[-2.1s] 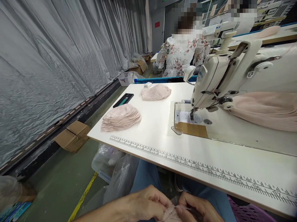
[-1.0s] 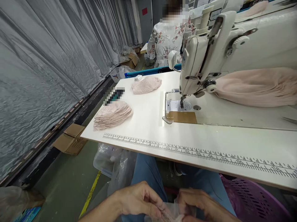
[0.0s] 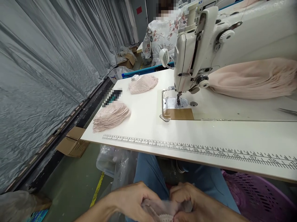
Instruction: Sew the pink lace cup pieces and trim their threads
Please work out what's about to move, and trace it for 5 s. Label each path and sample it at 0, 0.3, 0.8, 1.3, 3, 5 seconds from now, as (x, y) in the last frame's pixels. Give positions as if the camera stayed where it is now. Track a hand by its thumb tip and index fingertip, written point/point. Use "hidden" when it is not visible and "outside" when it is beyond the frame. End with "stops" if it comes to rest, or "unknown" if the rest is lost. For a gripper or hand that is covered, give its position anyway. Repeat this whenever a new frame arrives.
pink lace cup piece with sheer mesh: (166, 212) (170, 210) (168, 208) (173, 212) (171, 211) (168, 208)
left hand: outside/(164, 219) outside/(171, 221) outside/(169, 214) outside/(169, 216) outside outside/(163, 213)
right hand: outside (178, 210)/(182, 221) (184, 219)/(179, 218) outside outside (175, 221)/(176, 221)

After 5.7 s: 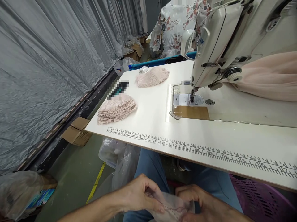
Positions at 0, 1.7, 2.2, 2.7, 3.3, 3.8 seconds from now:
left hand: (173, 220)/(166, 210) outside/(169, 204) (167, 221)/(169, 208) outside/(177, 214) outside/(172, 212) outside/(168, 212)

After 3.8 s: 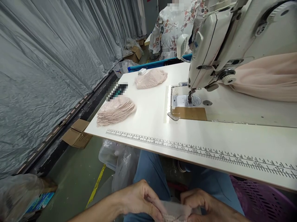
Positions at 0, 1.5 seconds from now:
left hand: outside/(168, 214) (170, 209)/(172, 208)
right hand: outside (182, 211)/outside

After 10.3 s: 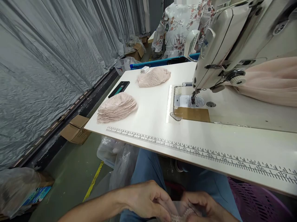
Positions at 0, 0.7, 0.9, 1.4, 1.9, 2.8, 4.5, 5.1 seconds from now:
pink lace cup piece with sheer mesh: (180, 212) (172, 213) (173, 212) (176, 215) (175, 214) (178, 214) (176, 210) (178, 212)
left hand: outside/(179, 221) (172, 217)/(172, 218) outside/(172, 219) outside outside/(171, 218) outside/(171, 218) outside/(173, 213) outside/(175, 215)

